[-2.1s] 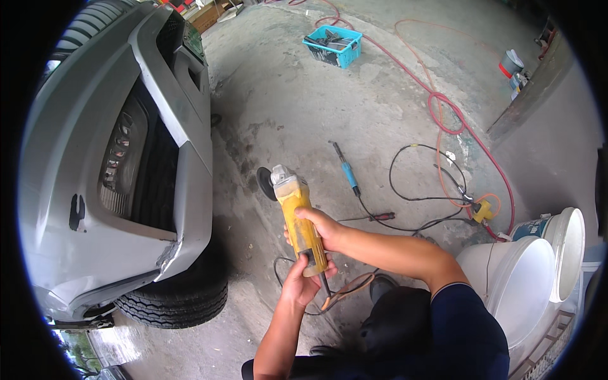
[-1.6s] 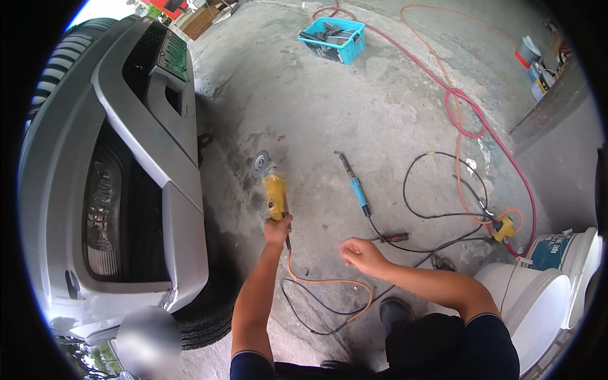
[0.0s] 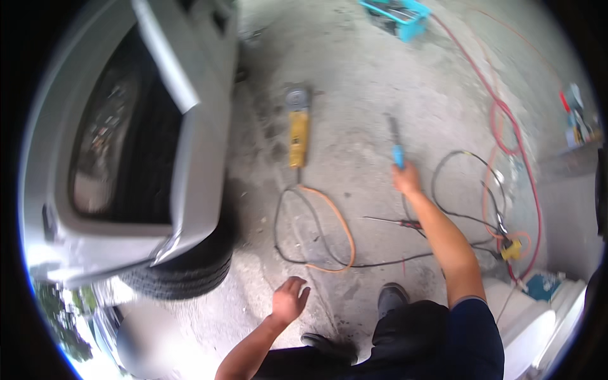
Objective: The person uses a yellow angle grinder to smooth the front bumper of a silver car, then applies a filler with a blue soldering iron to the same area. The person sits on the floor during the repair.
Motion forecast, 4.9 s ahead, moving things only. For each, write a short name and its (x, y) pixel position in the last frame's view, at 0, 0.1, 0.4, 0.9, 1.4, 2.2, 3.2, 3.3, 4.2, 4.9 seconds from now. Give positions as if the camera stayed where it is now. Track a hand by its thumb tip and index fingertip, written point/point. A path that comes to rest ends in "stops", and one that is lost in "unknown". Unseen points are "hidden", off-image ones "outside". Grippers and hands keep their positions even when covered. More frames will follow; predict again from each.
blue soldering iron: (397, 149) (407, 144) (424, 158) (296, 275) (227, 294) (217, 263) (215, 255) (215, 255) (207, 261) (207, 270)
left hand: (306, 287)/(301, 278) (304, 302)/(303, 301) (306, 315)/(296, 321) (197, 259)/(197, 256) (151, 255)/(159, 239) stops
right hand: (388, 167)/(394, 170) (403, 157)/(402, 164) (435, 186)/(423, 189) (330, 304)/(341, 296) (261, 318)/(271, 309) (244, 284)/(251, 276) (243, 272)/(248, 258) (243, 272)/(248, 258) (229, 290)/(218, 274) (239, 294)/(221, 278)

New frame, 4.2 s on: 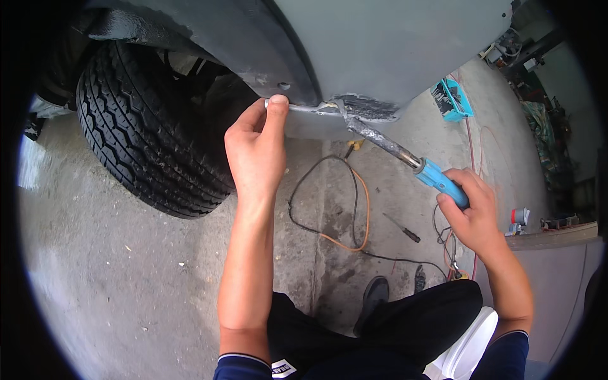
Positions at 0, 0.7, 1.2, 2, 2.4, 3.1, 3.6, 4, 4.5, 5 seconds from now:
blue soldering iron: (417, 164) (401, 172) (396, 175) (395, 178) (395, 179) (403, 175) (400, 178) (397, 180) (395, 187) (404, 187)
right hand: (443, 196)/(446, 178) (427, 207)/(432, 184) (421, 211)/(425, 186) (417, 212)/(420, 191) (417, 217)/(418, 196) (427, 213)/(426, 192) (425, 213)/(424, 193) (421, 219)/(422, 197) (422, 228)/(423, 210) (426, 232)/(427, 207)

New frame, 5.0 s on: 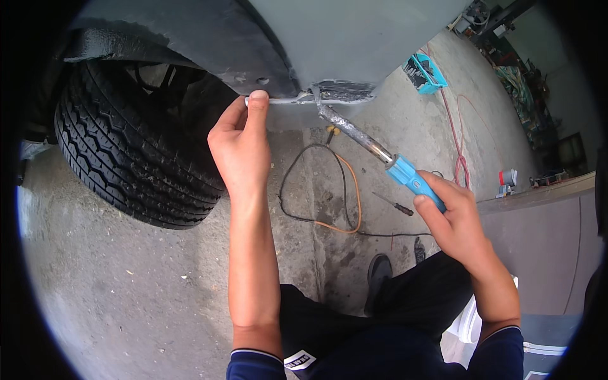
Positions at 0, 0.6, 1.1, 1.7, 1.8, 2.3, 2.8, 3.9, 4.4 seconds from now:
blue soldering iron: (390, 161) (378, 165) (377, 164) (380, 163) (380, 164) (380, 166) (389, 170) (381, 156) (382, 148)
left hand: (261, 90)/(263, 109) (257, 88)/(263, 111) (256, 89)/(264, 114) (258, 88)/(263, 110) (258, 89)/(263, 111) (259, 89)/(263, 108) (259, 89)/(260, 104) (253, 92)/(244, 98) (256, 90)/(247, 97)
right hand: (419, 201)/(416, 177) (406, 201)/(404, 179) (408, 201)/(407, 177) (411, 200)/(408, 184) (411, 201)/(408, 186) (411, 201)/(407, 186) (419, 194)/(417, 203) (400, 181)/(386, 189) (402, 172)/(390, 178)

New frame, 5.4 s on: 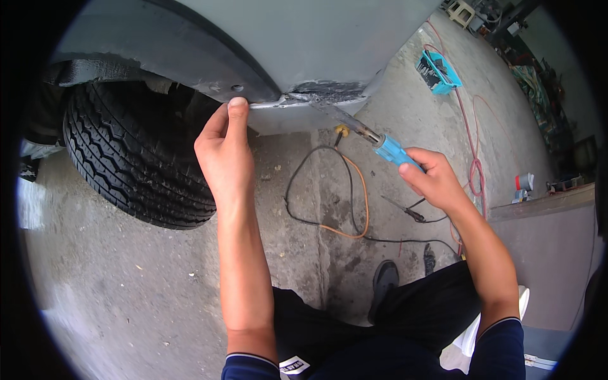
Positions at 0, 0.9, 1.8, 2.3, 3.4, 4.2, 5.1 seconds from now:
blue soldering iron: (380, 142) (390, 143) (398, 132) (394, 154) (381, 165) stops
right hand: (398, 169)/(397, 171) (406, 169)/(402, 172) (415, 157)/(412, 151) (420, 185)/(419, 158) (403, 198)/(407, 171) (402, 200)/(406, 176) (406, 200)/(409, 172)

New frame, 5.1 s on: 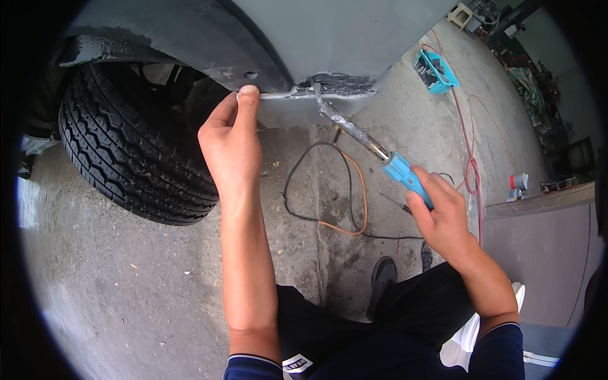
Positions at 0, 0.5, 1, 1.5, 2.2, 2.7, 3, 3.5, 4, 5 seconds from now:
blue soldering iron: (389, 160) (388, 161) (388, 160) (392, 164) (387, 150) (397, 155) (392, 146) (387, 149) (380, 150) (400, 153)
right hand: (411, 194)/(415, 166) (411, 196)/(414, 170) (413, 195)/(414, 169) (414, 202)/(416, 180) (412, 175)/(410, 190) (419, 182)/(413, 192) (418, 173)/(414, 181) (414, 173)/(410, 188) (416, 175)/(398, 192) (432, 178)/(415, 199)

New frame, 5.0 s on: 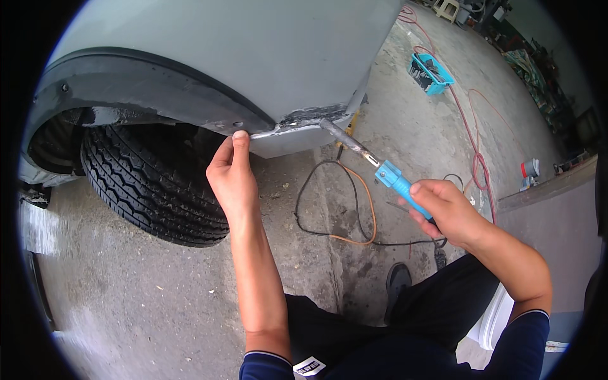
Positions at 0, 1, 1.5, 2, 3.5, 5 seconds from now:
blue soldering iron: (379, 166) (374, 165) (377, 165) (376, 162) (378, 167) (370, 157)
right hand: (410, 185)/(400, 206) (406, 183)/(397, 203) (411, 184)/(403, 204) (410, 182)/(403, 203) (409, 189)/(401, 206) (395, 184)/(397, 171)

